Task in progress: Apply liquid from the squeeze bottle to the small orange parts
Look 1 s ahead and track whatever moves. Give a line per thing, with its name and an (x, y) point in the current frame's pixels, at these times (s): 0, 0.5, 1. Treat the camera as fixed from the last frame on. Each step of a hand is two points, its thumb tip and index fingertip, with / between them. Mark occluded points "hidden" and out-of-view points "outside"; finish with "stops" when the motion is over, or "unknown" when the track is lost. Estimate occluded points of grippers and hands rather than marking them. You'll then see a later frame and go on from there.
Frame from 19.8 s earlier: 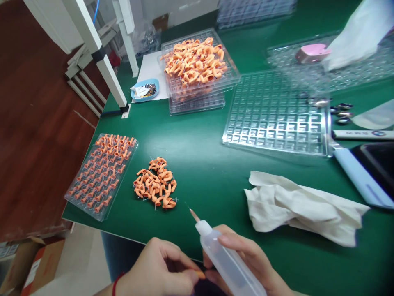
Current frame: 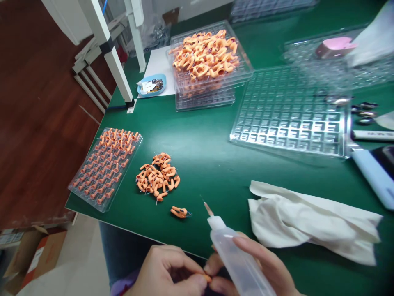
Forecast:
small orange part: (206, 279) (210, 291) (209, 272)
left hand: (203, 282)/(212, 286) (207, 292)/(218, 295) (216, 274)/(215, 281)

